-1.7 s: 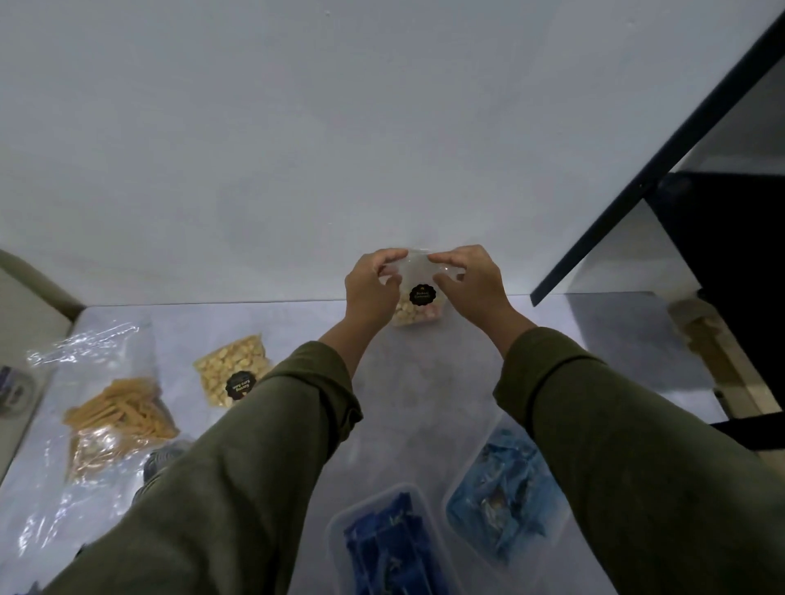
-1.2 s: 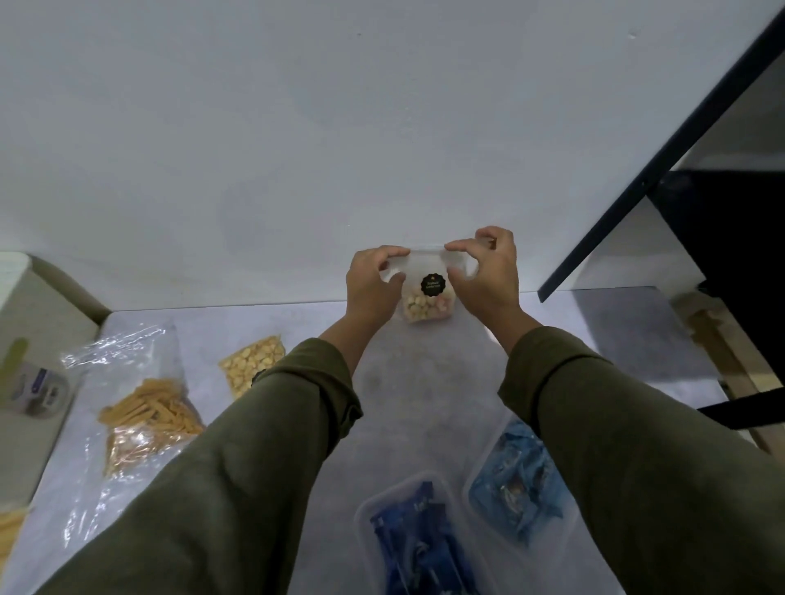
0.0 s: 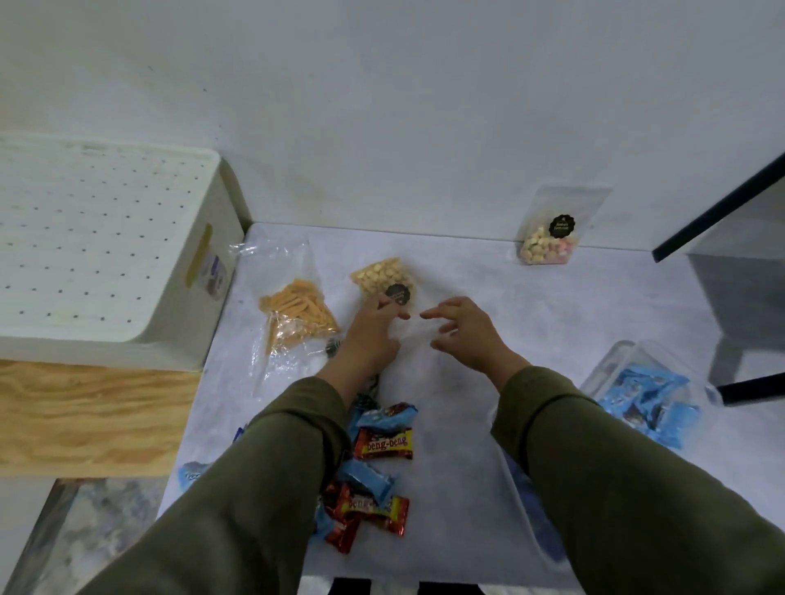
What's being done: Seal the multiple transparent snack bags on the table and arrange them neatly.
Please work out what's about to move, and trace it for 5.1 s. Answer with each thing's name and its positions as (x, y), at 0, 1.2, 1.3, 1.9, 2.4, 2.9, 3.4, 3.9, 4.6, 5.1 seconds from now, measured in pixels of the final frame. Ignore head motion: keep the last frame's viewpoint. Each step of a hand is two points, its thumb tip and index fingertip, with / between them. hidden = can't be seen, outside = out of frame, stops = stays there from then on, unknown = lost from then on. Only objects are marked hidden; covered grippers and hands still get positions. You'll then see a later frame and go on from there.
clear bag of yellow puffed snacks: (388, 287) (484, 222) (486, 218) (479, 218) (483, 195) (484, 179) (479, 201) (476, 213) (503, 224) (493, 218)
left hand: (391, 338)/(403, 316) (502, 99)/(511, 109) (505, 95)/(512, 104) (500, 103)/(507, 112) (479, 105)/(494, 110) (474, 109)/(484, 114) (478, 108)/(493, 115) (488, 102)/(498, 107) (515, 117)/(530, 124) (525, 112)/(527, 128)
right hand: (432, 341)/(422, 314) (526, 109)/(529, 114) (528, 105)/(531, 113) (521, 110)/(526, 122) (525, 114)/(520, 124) (524, 118)/(517, 123) (529, 111)/(523, 120) (533, 114)/(530, 121) (562, 126)/(560, 132) (556, 132)/(554, 137)

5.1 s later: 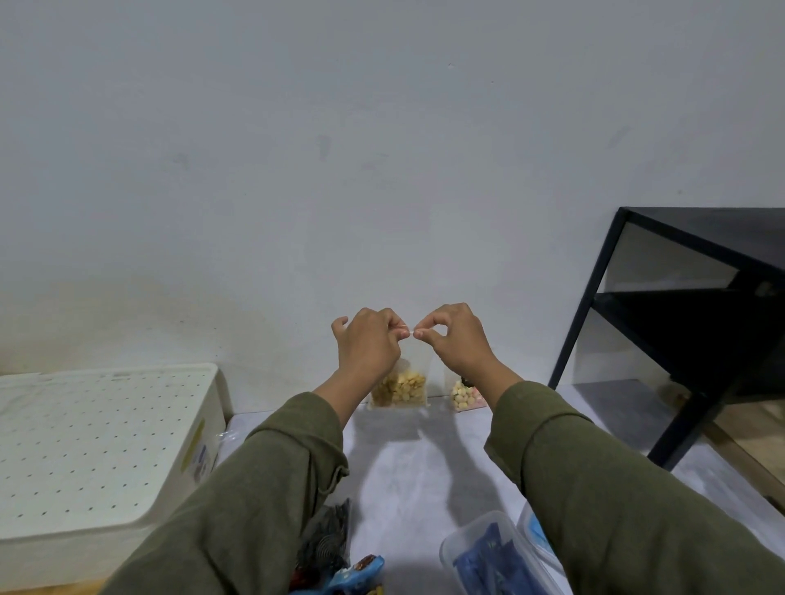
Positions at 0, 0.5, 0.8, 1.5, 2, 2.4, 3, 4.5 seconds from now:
clear bag of yellow puffed snacks: (402, 378) (400, 359) (395, 376) (394, 369) (395, 368) (394, 365) (396, 364) (472, 409)
left hand: (398, 322)/(403, 329) (389, 325)/(397, 327) (391, 320)/(398, 323) (394, 319)/(396, 320) (389, 320)/(395, 319) (398, 316)/(396, 317) (397, 317)/(400, 316) (441, 388)/(467, 381)
right hand: (414, 330)/(415, 332) (413, 323)/(412, 324) (414, 321)/(407, 326) (404, 321)/(413, 329) (412, 322)/(406, 321) (410, 322)/(408, 326) (409, 315)/(412, 313) (498, 381)/(479, 376)

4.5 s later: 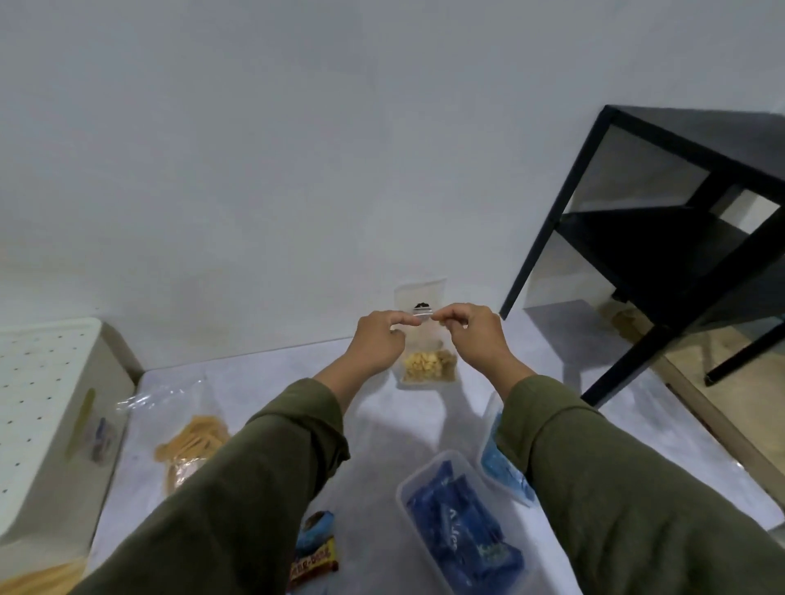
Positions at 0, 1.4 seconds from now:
clear bag of yellow puffed snacks: (427, 355) (416, 327)
left hand: (392, 334)/(421, 323) (355, 322)/(358, 297)
right hand: (455, 321)/(435, 317) (415, 308)/(412, 275)

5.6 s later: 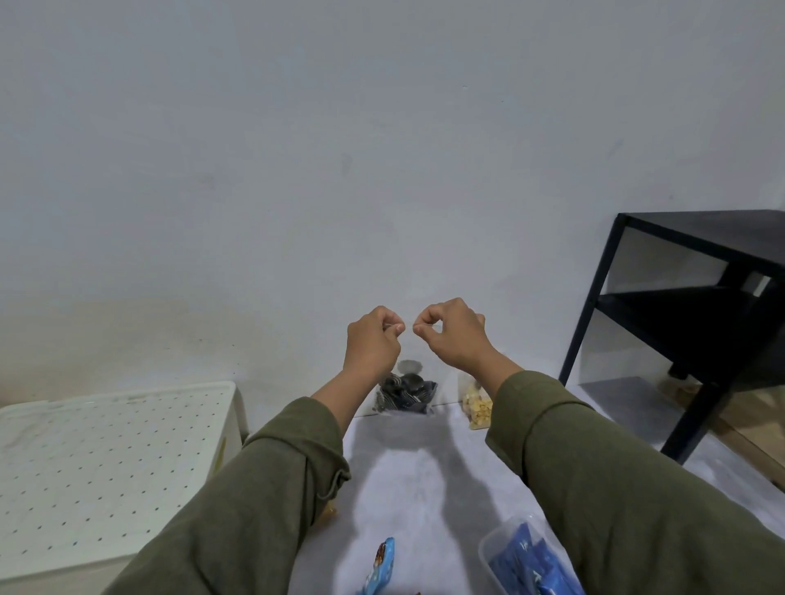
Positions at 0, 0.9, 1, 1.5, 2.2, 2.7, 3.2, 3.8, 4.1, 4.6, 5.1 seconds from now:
clear bag of dark striped cookies: (407, 379) (410, 378) (414, 379) (418, 376) (429, 373) (411, 378) (409, 374) (407, 377) (399, 378) (403, 395) (437, 410)
left hand: (396, 323)/(399, 325) (392, 321)/(399, 322) (401, 322)/(406, 323) (402, 323)/(412, 326) (406, 324)/(413, 327) (404, 320)/(410, 323) (414, 318)/(410, 320) (407, 326)/(403, 314) (399, 328)/(395, 316) (382, 343)/(389, 337) (406, 395)/(430, 388)
right hand: (415, 321)/(414, 329) (419, 323)/(419, 330) (415, 324)/(416, 330) (422, 324)/(423, 330) (434, 323)/(430, 319) (427, 318)/(421, 323) (424, 323)/(427, 327) (440, 319)/(415, 328) (431, 319)/(408, 323) (454, 354)/(434, 358) (472, 380)/(454, 382)

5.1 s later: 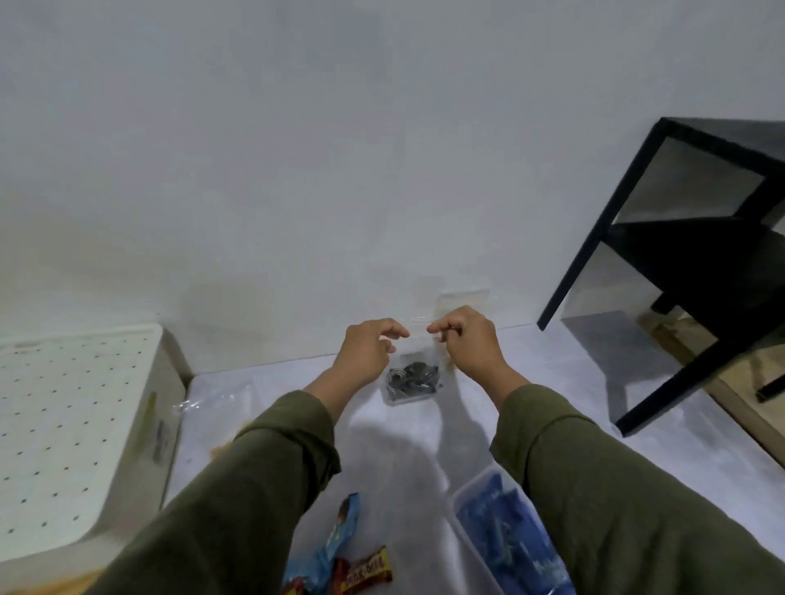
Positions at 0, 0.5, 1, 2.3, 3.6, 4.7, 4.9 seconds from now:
clear bag of dark striped cookies: (412, 366) (417, 333) (414, 354) stops
clear bag of orange snack sticks: (221, 429) (221, 429) (221, 429) (282, 376) (373, 333) stops
left hand: (376, 344)/(404, 337) (395, 310)/(404, 303) (342, 327)/(344, 319) (272, 340)/(286, 330) (359, 258)/(366, 262) stops
right hand: (455, 328)/(433, 330) (434, 304)/(427, 304) (378, 320)/(375, 310) (308, 343)/(304, 304) (382, 261)/(377, 267) (379, 260)/(380, 266) (387, 265)/(389, 270)

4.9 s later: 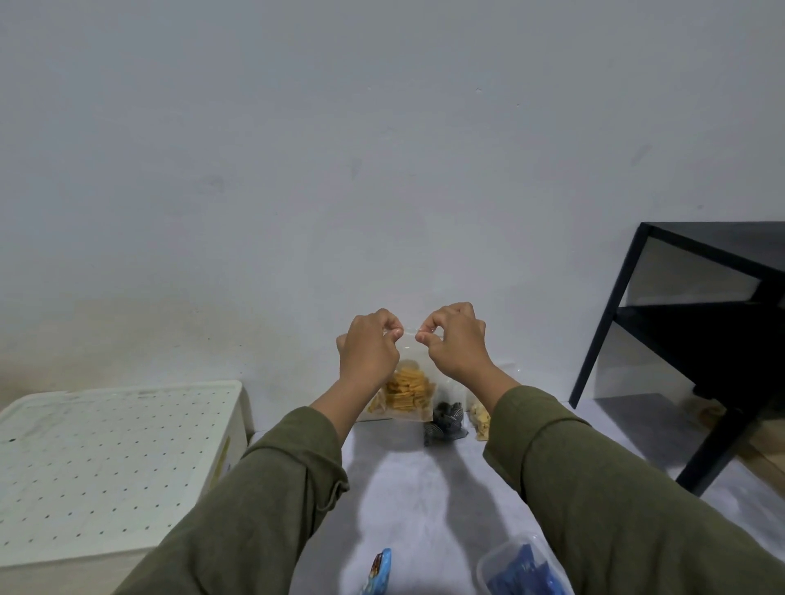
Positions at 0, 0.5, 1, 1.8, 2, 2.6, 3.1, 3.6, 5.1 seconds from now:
clear bag of orange snack sticks: (405, 382) (408, 383) (417, 382) (434, 378) (430, 374) (419, 374) (409, 378) (396, 389) (452, 416)
left hand: (393, 327)/(401, 329) (402, 326)/(408, 330) (405, 327)/(417, 327) (415, 324)/(421, 328) (416, 327)/(421, 331) (424, 317)/(412, 325) (418, 324)/(407, 325) (405, 333)/(405, 331) (440, 402)/(435, 384)
right hand: (417, 332)/(419, 335) (420, 333)/(425, 339) (435, 328)/(436, 332) (445, 325)/(450, 335) (438, 323)/(436, 328) (440, 326)/(442, 332) (429, 334)/(441, 338) (435, 325)/(420, 331) (461, 385)/(450, 381)

